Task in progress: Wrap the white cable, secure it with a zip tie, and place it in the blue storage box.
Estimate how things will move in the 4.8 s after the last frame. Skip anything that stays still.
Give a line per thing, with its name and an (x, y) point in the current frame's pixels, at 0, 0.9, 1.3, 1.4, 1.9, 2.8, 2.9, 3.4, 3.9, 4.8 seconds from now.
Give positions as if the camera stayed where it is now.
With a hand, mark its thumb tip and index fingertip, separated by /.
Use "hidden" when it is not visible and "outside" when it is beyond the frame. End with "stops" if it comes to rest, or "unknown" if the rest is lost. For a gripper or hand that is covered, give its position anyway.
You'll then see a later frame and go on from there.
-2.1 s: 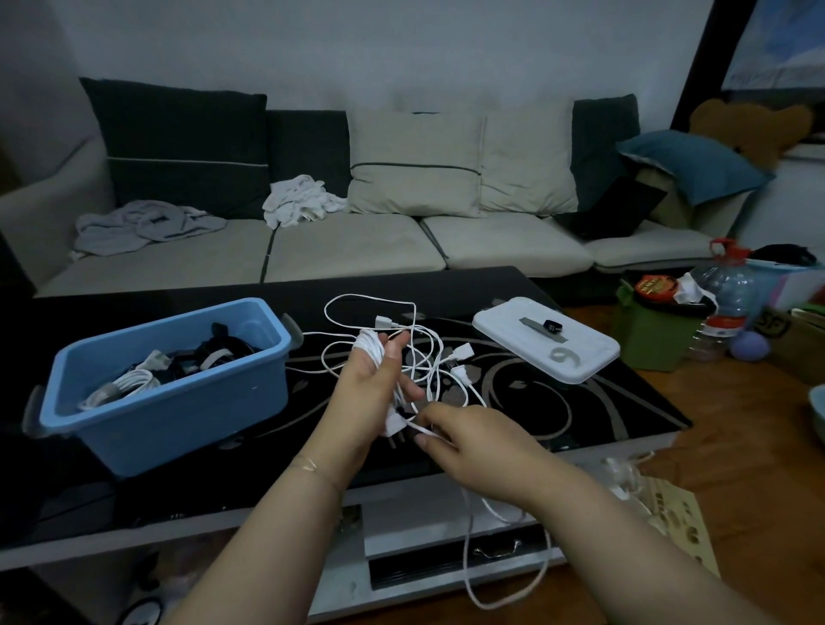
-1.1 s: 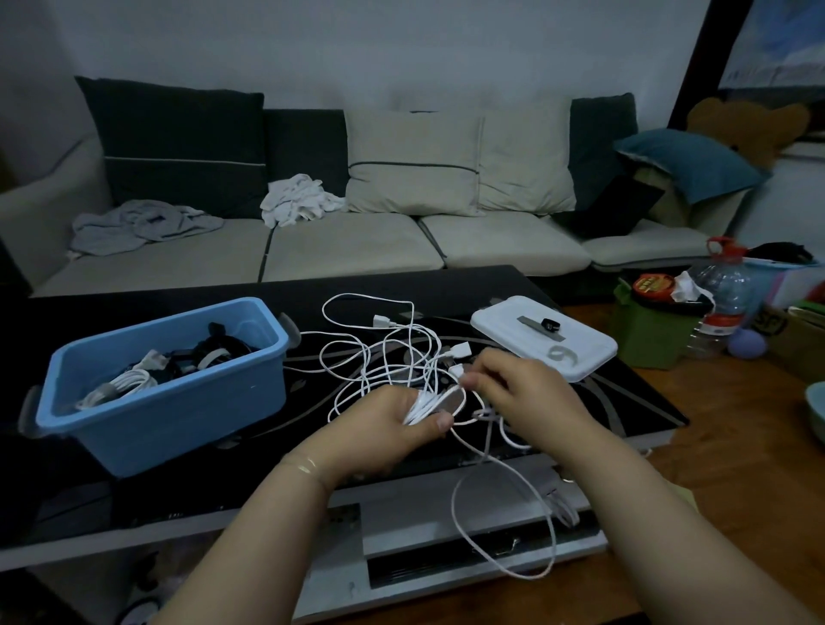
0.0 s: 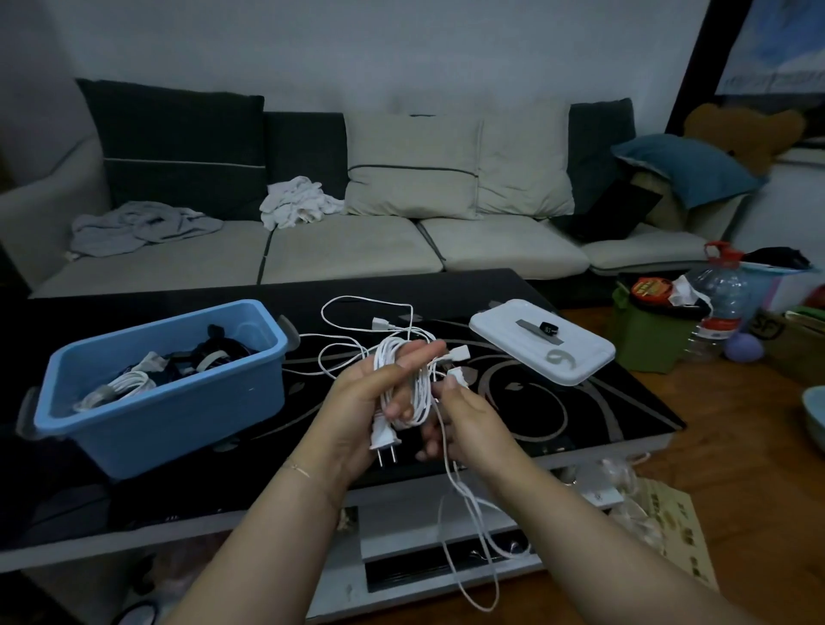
white power cable: (405, 387) (406, 400) (383, 371) (383, 368) (422, 398) (421, 415) (422, 417) (412, 414) (387, 395) (428, 419)
left hand: (419, 364)/(446, 348) (420, 366)/(434, 348) (411, 361)/(413, 349) (416, 361)/(409, 341) (485, 419)/(429, 431) (442, 424)/(451, 439) (447, 424)/(459, 446) (409, 358)/(456, 369) (413, 369)/(419, 349) (471, 465)/(469, 432)
right hand: (439, 378)/(412, 399) (418, 403)/(414, 426) (407, 442)/(408, 451) (404, 444)/(408, 449) (430, 431)/(451, 431) (437, 411)/(448, 412) (440, 415)/(450, 408) (436, 390)/(428, 415) (407, 432)/(414, 437) (429, 416)/(450, 411)

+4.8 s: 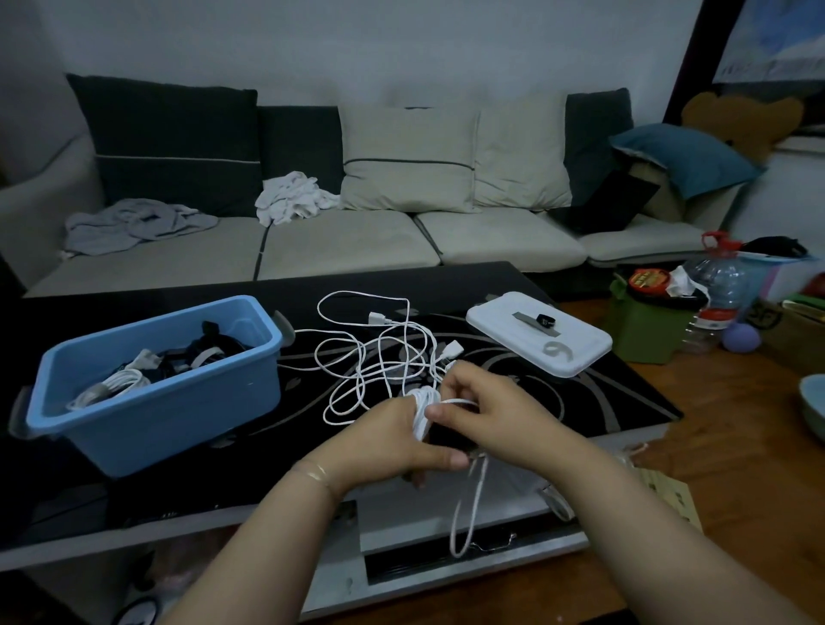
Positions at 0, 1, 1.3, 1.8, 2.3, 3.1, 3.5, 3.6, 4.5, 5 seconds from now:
white power cable: (423, 412) (367, 384) (380, 392) (395, 374) (412, 421) (413, 426) (393, 394) (393, 389) (379, 367) (400, 400)
left hand: (466, 457)/(464, 425) (359, 332)/(403, 341) (373, 330)/(405, 340) (431, 378)/(404, 404) (441, 469)/(424, 451) (428, 392)/(466, 409) (385, 343)/(426, 345) (391, 346)/(417, 342) (412, 371)/(385, 378) (426, 433)/(402, 418)
right hand: (423, 409)/(444, 404) (400, 429)/(402, 430) (391, 434)/(408, 433) (402, 442)/(407, 430) (417, 439)/(419, 435) (440, 361)/(478, 399) (423, 392)/(418, 382) (416, 400)/(410, 389) (405, 428)/(418, 425) (421, 422)/(414, 413)

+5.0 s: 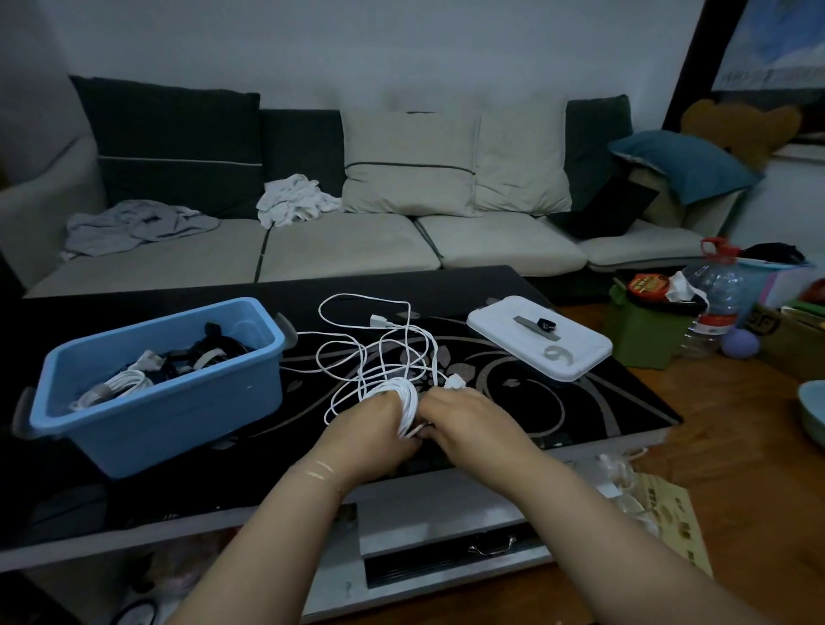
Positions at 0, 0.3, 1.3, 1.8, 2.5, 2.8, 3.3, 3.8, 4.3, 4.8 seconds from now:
white power cable: (402, 403) (403, 405) (420, 406) (431, 415) (365, 355) (385, 367) (429, 430) (433, 441) (469, 406) (470, 384)
left hand: (428, 437)/(405, 421) (411, 423)/(409, 429) (461, 384)/(449, 416) (444, 374)/(469, 400) (402, 362)/(393, 327) (408, 375)/(411, 363) (416, 345)/(468, 426) (438, 348)/(469, 423) (454, 342)/(484, 369) (493, 367)/(483, 340)
right hand: (423, 425)/(416, 417) (424, 401)/(418, 390) (420, 350)/(436, 383) (449, 326)/(431, 381) (404, 430)/(399, 409) (396, 431)/(402, 405) (402, 433)/(402, 361) (414, 393)/(431, 398) (457, 345)/(482, 369) (485, 323)/(475, 353)

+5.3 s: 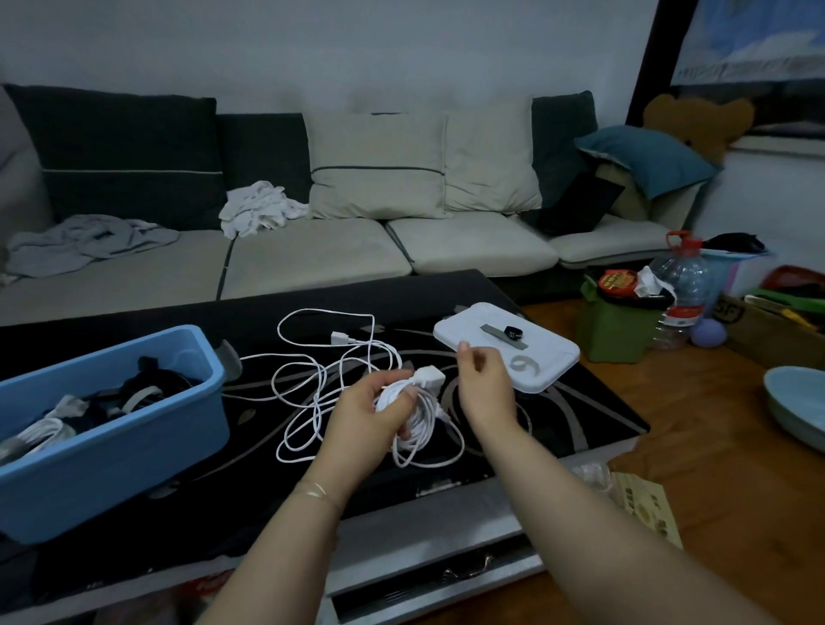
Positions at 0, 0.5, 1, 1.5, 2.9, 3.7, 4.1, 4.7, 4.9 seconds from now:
white power cable: (416, 415) (399, 417) (375, 425) (373, 437) (380, 457) (419, 461) (418, 461) (401, 459) (394, 458)
grey cable tie: (525, 365) (530, 357) (405, 342) (370, 413) (376, 417) hidden hidden hidden hidden
left hand: (411, 388)/(412, 375) (402, 381)/(400, 373) (378, 385)/(383, 384) (369, 382)/(386, 406) (390, 417)/(400, 418) (424, 448)/(425, 434) (406, 432)/(422, 423) (408, 440)/(395, 410) (409, 439)/(399, 421)
right hand: (464, 337)/(461, 355) (508, 351)/(527, 350) (409, 346)/(408, 343) (372, 429)/(375, 419) (379, 427)/(376, 394) (392, 422)/(387, 420) (391, 407)/(391, 411) (381, 414)/(383, 417) (381, 416)/(382, 418)

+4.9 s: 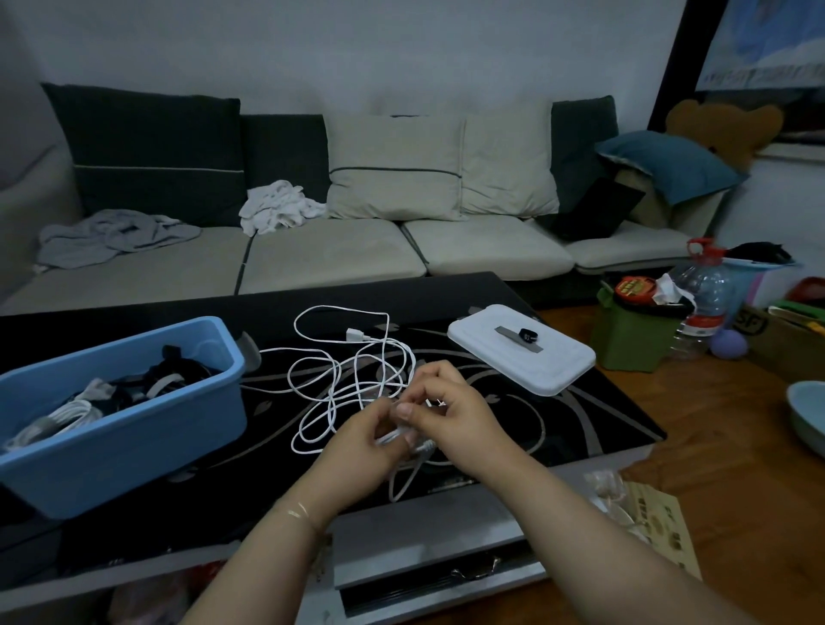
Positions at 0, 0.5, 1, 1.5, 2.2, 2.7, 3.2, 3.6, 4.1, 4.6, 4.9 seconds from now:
white power cable: (409, 451) (409, 460) (414, 433) (407, 436) (401, 451) (418, 447) (433, 445) (435, 441) (424, 444) (405, 450) (390, 447)
grey cable tie: hidden hidden (394, 390) (384, 399) (379, 419) (395, 404) (412, 398) (420, 395) (406, 402) (395, 413) (363, 394)
left hand: (424, 433)/(414, 416) (406, 432)/(402, 430) (403, 397)/(402, 402) (400, 401)/(419, 393) (397, 418)/(407, 415) (397, 399)/(405, 412) (404, 390)/(428, 404) (403, 383)/(432, 382) (395, 392)/(417, 391) (394, 393)/(413, 395) (386, 386)/(398, 399)
right hand: (397, 409)/(398, 411) (393, 420)/(396, 418) (395, 427)/(394, 387) (385, 428)/(392, 372) (389, 441)/(390, 400) (390, 436)/(413, 388) (402, 415)/(420, 380) (400, 396)/(422, 375) (391, 419)/(408, 374) (399, 373)/(395, 391) (396, 363)/(392, 367)

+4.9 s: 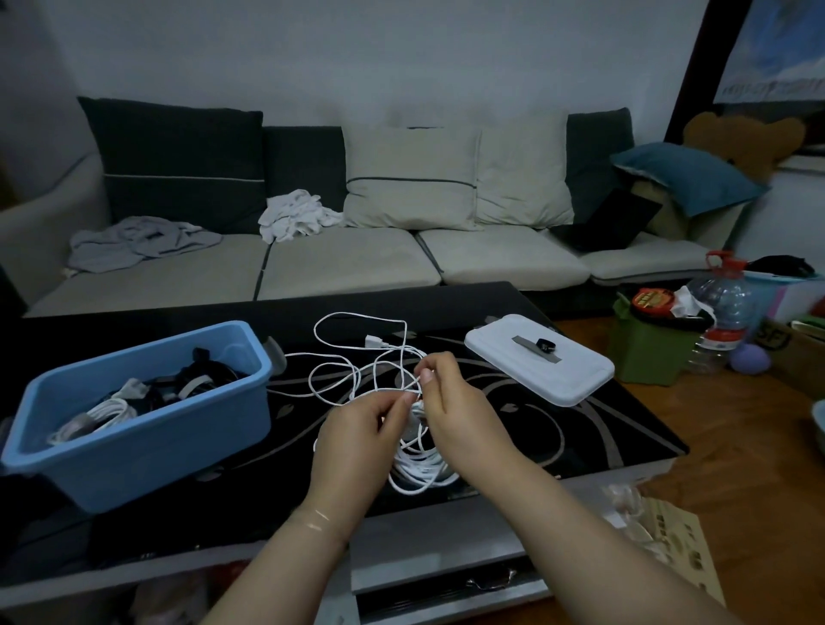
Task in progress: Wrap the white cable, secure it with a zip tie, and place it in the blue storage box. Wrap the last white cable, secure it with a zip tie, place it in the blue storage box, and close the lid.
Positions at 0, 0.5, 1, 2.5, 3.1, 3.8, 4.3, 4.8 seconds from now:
white power cable: (419, 451) (371, 458) (292, 376) (174, 379) (188, 389) (206, 379) stops
white power cable: (367, 369) (367, 369) (367, 369) (367, 369) (367, 369) (367, 369) (367, 369) (379, 394)
grey cable tie: (388, 400) (340, 370) (294, 342) hidden hidden hidden hidden hidden
left hand: (412, 392)/(423, 405) (369, 414)/(366, 412) (222, 355)/(229, 349) (142, 383)/(149, 369) (159, 381)/(170, 368) (253, 364)/(272, 357) (303, 398)/(331, 395) (333, 406)/(344, 411)
right hand: (421, 370)/(417, 374) (356, 383)/(361, 370) (303, 330)/(303, 331) (168, 369)/(175, 349) (186, 370)/(202, 390) (364, 394)/(374, 374) (453, 389)/(468, 384) (430, 464)/(439, 454)

